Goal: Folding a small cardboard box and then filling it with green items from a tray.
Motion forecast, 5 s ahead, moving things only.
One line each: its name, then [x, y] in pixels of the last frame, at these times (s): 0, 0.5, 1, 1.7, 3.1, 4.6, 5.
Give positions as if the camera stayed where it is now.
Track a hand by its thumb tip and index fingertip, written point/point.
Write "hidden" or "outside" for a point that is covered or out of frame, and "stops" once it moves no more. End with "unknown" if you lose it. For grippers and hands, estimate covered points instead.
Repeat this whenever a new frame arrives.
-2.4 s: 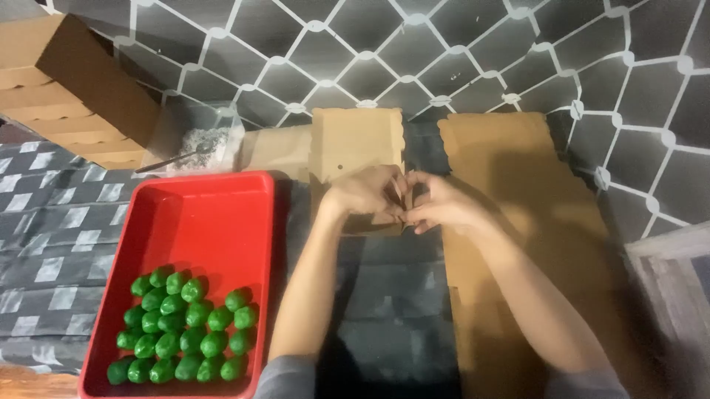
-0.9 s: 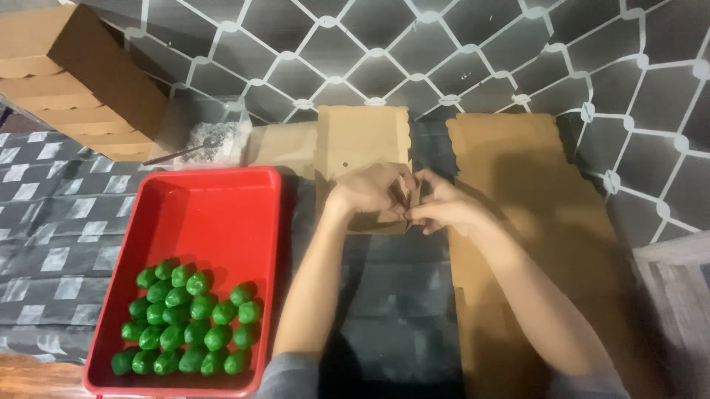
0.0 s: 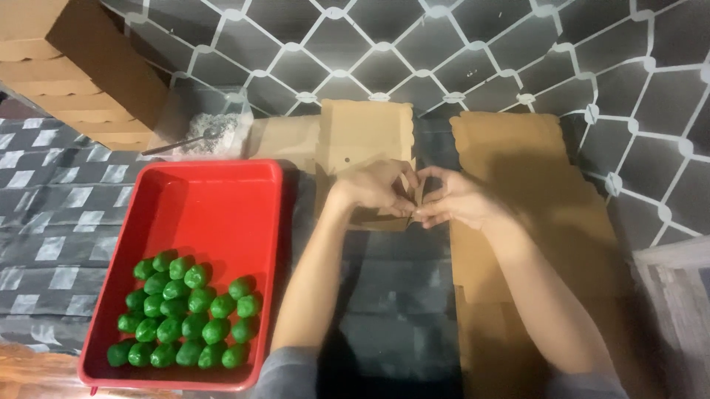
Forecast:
left hand: [413, 214]/[415, 190] [411, 216]/[414, 192] [409, 210]/[415, 203] [402, 204]/[408, 207] [409, 210]/[416, 187] [410, 216]/[415, 190] [410, 219]/[417, 193]
right hand: [415, 213]/[411, 179] [415, 213]/[411, 178] [427, 211]/[418, 178] [426, 206]/[419, 193] [419, 210]/[416, 193] [427, 219]/[421, 216] [420, 224]/[419, 220]

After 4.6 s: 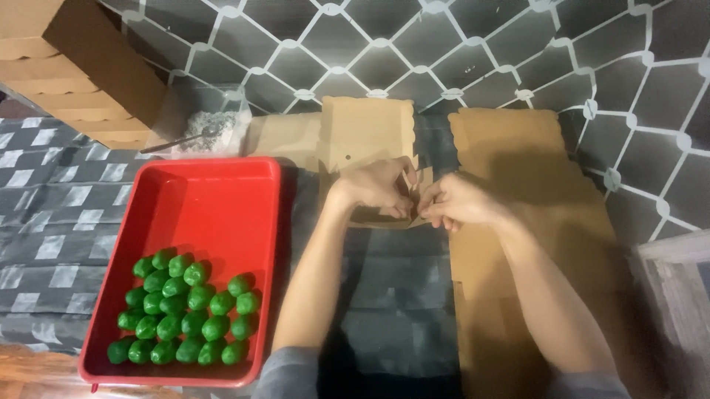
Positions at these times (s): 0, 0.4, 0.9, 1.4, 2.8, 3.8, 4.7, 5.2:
left hand: [407, 212]/[413, 186] [407, 215]/[414, 189] [409, 213]/[416, 188] [415, 212]/[414, 182] [407, 211]/[414, 180] [401, 224]/[410, 188] [407, 209]/[407, 199] [427, 200]/[419, 199]
right hand: [425, 215]/[419, 212] [418, 220]/[417, 216] [419, 223]/[418, 215] [416, 214]/[411, 208] [411, 213]/[412, 198] [417, 209]/[411, 189] [403, 144]/[404, 145] [402, 136]/[401, 134]

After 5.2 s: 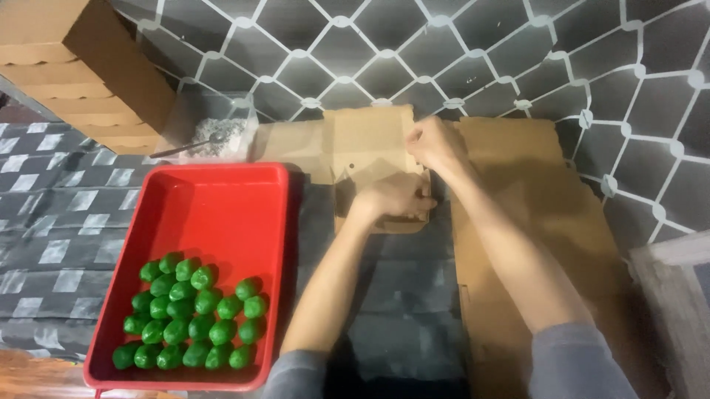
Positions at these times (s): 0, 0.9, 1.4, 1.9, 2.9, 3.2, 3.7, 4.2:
small brown cardboard box: [375, 168] [378, 159] [381, 158] stops
left hand: [434, 205]/[425, 204] [434, 204]/[414, 197] [405, 180]/[414, 178] [413, 172]/[417, 173] [419, 176]/[422, 168] [411, 177]/[423, 172] [409, 181]/[426, 174] [415, 175]/[424, 172]
right hand: [408, 143]/[407, 142] [421, 164]/[414, 160] [421, 177]/[416, 167] [418, 178]/[419, 158] [424, 167]/[437, 153] [416, 169]/[436, 154] [422, 171]/[431, 153] [424, 173]/[429, 156]

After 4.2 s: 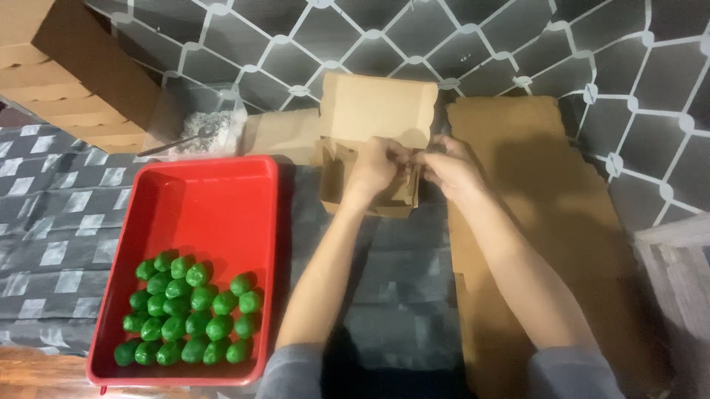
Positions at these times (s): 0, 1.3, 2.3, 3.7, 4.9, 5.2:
small brown cardboard box: [375, 145] [371, 143] [370, 143] [380, 150] [390, 149] [383, 142]
left hand: [405, 161]/[414, 158] [398, 168]/[404, 165] [404, 166]/[410, 159] [320, 152]/[318, 145] [316, 159]/[315, 153] [324, 144]/[324, 136]
right hand: [414, 159]/[419, 141] [412, 155]/[417, 143] [413, 155]/[416, 151] [329, 146]/[329, 146] [332, 134]/[328, 136] [352, 163]/[336, 159]

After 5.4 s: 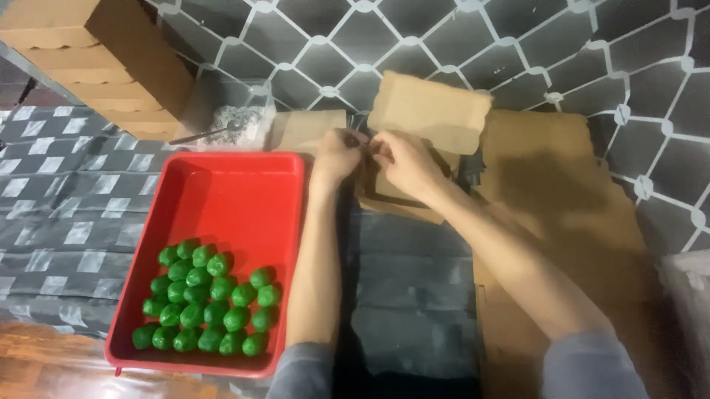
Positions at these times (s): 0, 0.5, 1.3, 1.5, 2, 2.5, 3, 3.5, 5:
small brown cardboard box: [419, 149] [418, 148] [421, 149] [420, 149] [420, 149] [420, 152] [429, 145] [450, 151] [457, 149]
left hand: [361, 148]/[365, 142] [362, 149]/[363, 141] [376, 153]/[369, 145] [372, 154]/[369, 148] [381, 153]/[374, 146] [383, 173]/[373, 142] [383, 106]/[377, 99] [392, 116]/[395, 109] [405, 117]/[401, 115]
right hand: [377, 158]/[374, 144] [380, 154]/[374, 148] [390, 152]/[388, 142] [389, 156]/[385, 146] [382, 161]/[379, 155] [444, 122]/[441, 120] [469, 124]/[493, 78] [411, 125]/[393, 97] [412, 116]/[409, 105]

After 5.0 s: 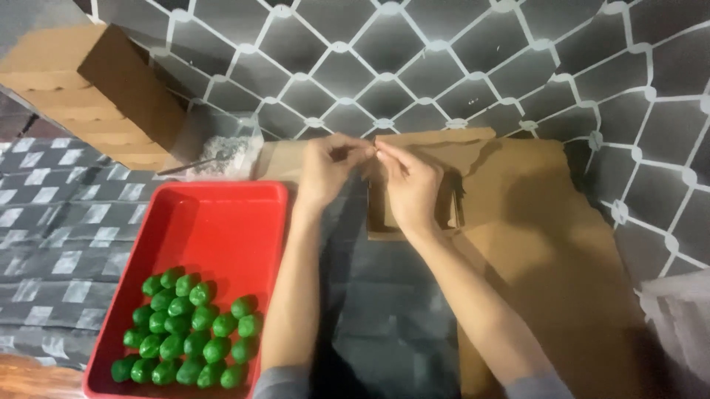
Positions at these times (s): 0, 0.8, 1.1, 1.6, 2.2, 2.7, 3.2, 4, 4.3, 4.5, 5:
left hand: [375, 150]/[371, 148] [359, 149]/[366, 135] [360, 149]/[369, 139] [371, 152]/[370, 145] [377, 153]/[366, 144] [371, 157]/[366, 148] [372, 159]/[369, 150] [372, 156]/[377, 136] [375, 155]/[378, 141] [374, 153]/[375, 142] [426, 161]/[422, 136]
right hand: [381, 150]/[377, 139] [382, 154]/[376, 137] [377, 155]/[376, 137] [377, 155]/[383, 138] [384, 151]/[386, 138] [385, 148]/[387, 136] [383, 148]/[385, 140] [401, 146]/[396, 133] [421, 142]/[415, 137] [416, 146]/[406, 142] [480, 153]/[458, 125]

